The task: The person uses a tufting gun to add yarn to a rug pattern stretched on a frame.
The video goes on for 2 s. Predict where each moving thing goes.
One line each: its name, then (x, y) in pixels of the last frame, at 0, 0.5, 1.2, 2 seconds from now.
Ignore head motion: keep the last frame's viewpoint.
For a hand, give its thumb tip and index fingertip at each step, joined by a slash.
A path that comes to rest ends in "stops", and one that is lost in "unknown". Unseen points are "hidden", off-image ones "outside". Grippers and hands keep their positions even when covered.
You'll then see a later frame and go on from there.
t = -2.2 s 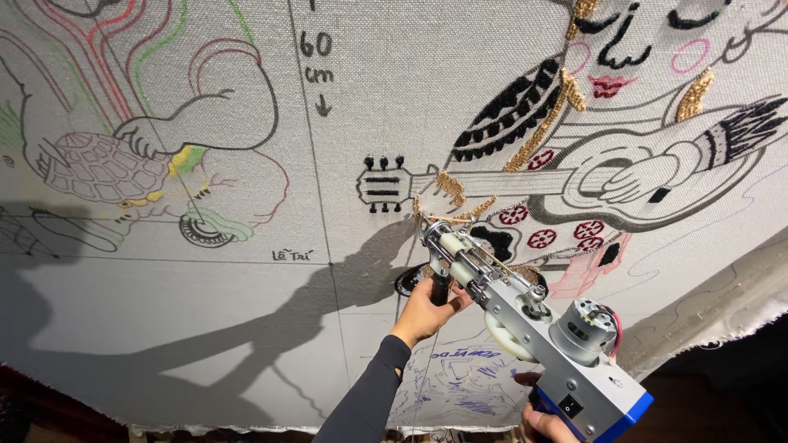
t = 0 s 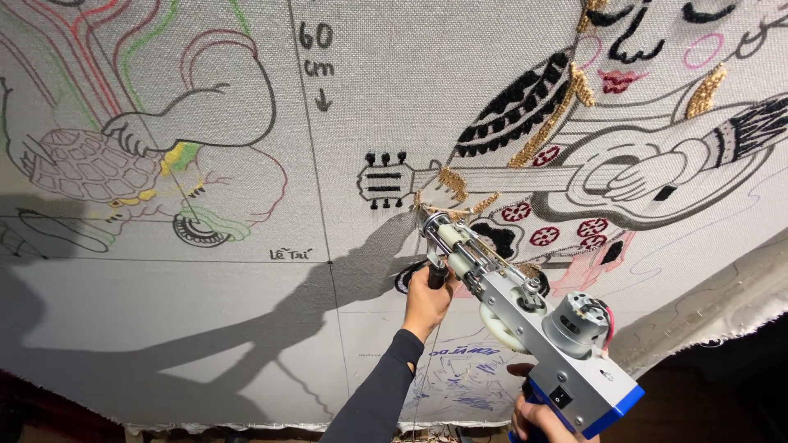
silver and blue tufting gun: (537, 327) (482, 308) (485, 307) (485, 300)
left hand: (455, 273)/(453, 277) (434, 267)/(433, 264) (434, 254)/(431, 264) (431, 251)/(429, 255)

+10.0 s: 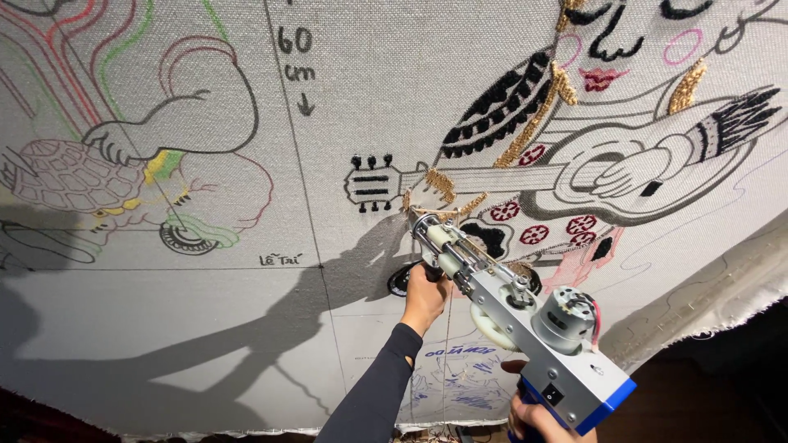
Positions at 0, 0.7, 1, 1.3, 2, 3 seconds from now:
silver and blue tufting gun: (527, 324) (484, 319) (480, 317) (475, 312) (477, 306) (477, 301)
left hand: (451, 277)/(446, 281) (432, 272)/(426, 259) (434, 275)/(427, 254) (432, 272)/(444, 247) (430, 262)/(432, 257) (431, 258)/(433, 249)
right hand: (520, 409)/(516, 370) (474, 399)/(494, 364) (469, 393)/(493, 356) (464, 389)/(480, 361) (461, 384)/(472, 357) (464, 378)/(469, 355)

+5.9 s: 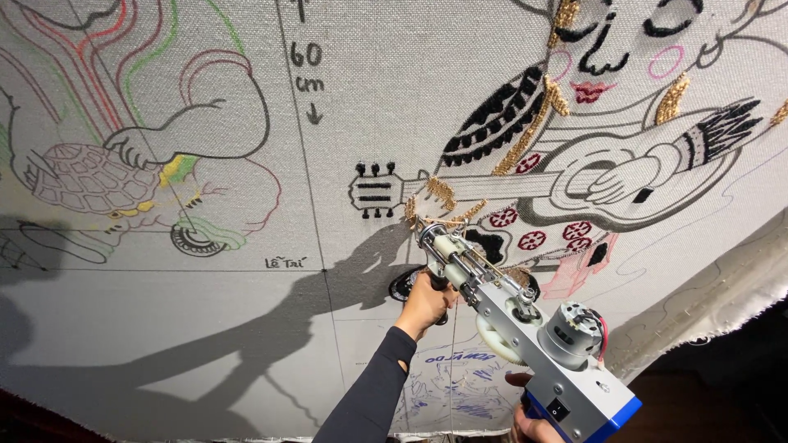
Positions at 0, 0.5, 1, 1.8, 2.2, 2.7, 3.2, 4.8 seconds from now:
silver and blue tufting gun: (536, 335) (537, 337) (509, 323) (493, 310) (497, 306) (499, 300) (495, 292) hidden
left hand: (456, 293)/(450, 292) (456, 294)/(448, 292) (445, 283)/(443, 273) (434, 263)/(430, 255) (437, 256)/(437, 253) (433, 254)/(431, 242) (434, 244)/(431, 236) (413, 219)/(408, 221)

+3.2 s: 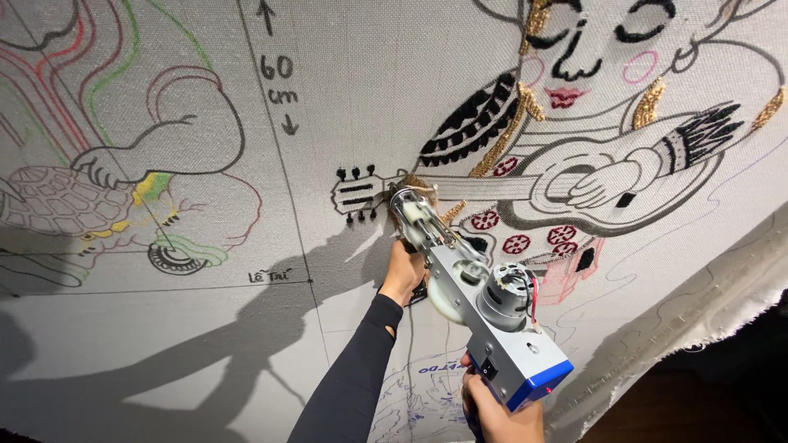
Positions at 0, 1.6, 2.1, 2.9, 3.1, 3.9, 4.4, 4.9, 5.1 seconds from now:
silver and blue tufting gun: (484, 299) hidden hidden (535, 340) (529, 334) (484, 324) stops
left hand: (423, 253)/(420, 245) (399, 229)/(393, 231) (412, 278)/(414, 278) (455, 304)/(452, 313) (455, 301)/(443, 309) (430, 289)/(427, 278) (427, 274)/(428, 274) (429, 288)/(428, 289) (430, 288)/(427, 292)

